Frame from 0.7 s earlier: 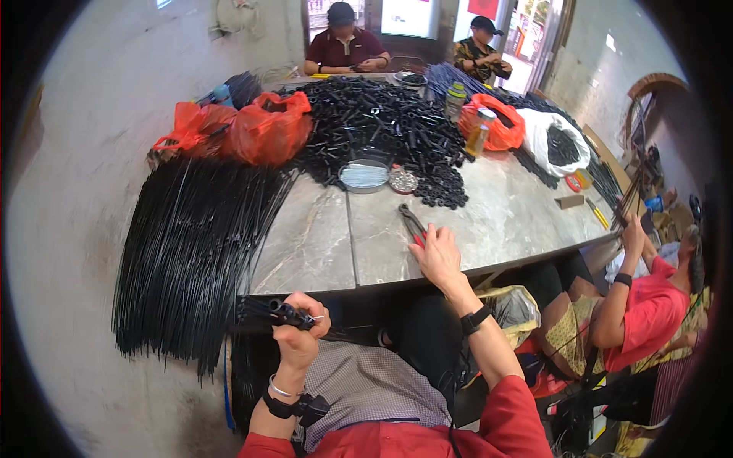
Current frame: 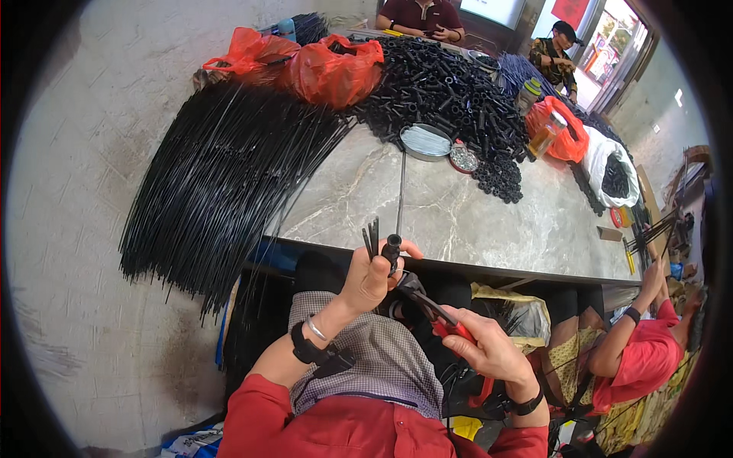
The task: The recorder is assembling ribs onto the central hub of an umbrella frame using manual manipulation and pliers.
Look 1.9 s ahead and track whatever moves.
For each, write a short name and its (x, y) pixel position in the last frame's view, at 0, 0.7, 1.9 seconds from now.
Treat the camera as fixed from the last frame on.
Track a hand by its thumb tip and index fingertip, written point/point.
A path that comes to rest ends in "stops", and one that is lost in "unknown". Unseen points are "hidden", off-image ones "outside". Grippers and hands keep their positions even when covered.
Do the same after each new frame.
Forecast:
black umbrella rib and hub assembly: (387, 252) (409, 276) (320, 265)
red-handled pliers: (442, 317) (453, 331) (404, 319)
left hand: (377, 264)/(414, 257) (392, 290)/(432, 289) (282, 274)/(353, 272)
right hand: (445, 342)/(441, 307) (458, 356)/(460, 322) (428, 354)/(440, 317)

